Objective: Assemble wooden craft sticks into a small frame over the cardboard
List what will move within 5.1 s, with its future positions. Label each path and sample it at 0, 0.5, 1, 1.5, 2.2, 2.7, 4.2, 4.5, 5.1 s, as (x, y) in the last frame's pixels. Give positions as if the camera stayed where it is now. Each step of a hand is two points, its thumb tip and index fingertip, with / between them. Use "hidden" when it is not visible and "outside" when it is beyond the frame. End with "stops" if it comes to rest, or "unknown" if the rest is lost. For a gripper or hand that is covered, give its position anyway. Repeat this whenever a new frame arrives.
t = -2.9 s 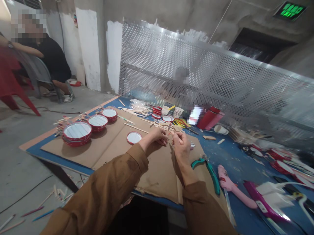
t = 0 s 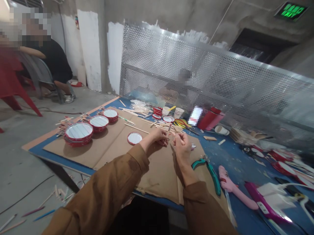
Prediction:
right hand: (176, 133)/(175, 136) (175, 133)/(174, 137) (174, 133)/(174, 138) (174, 134)/(174, 138) (174, 134)/(174, 139) (174, 133)/(173, 138) (187, 130)/(180, 135) (175, 133)/(172, 136) (174, 134)/(173, 137)

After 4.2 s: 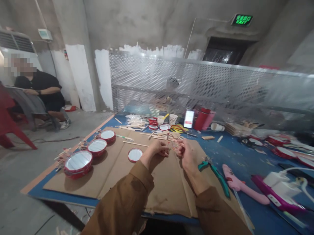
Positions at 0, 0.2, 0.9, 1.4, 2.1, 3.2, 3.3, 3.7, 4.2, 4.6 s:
right hand: (183, 137)/(177, 142) (172, 141)/(170, 145) (172, 142)/(172, 145) stops

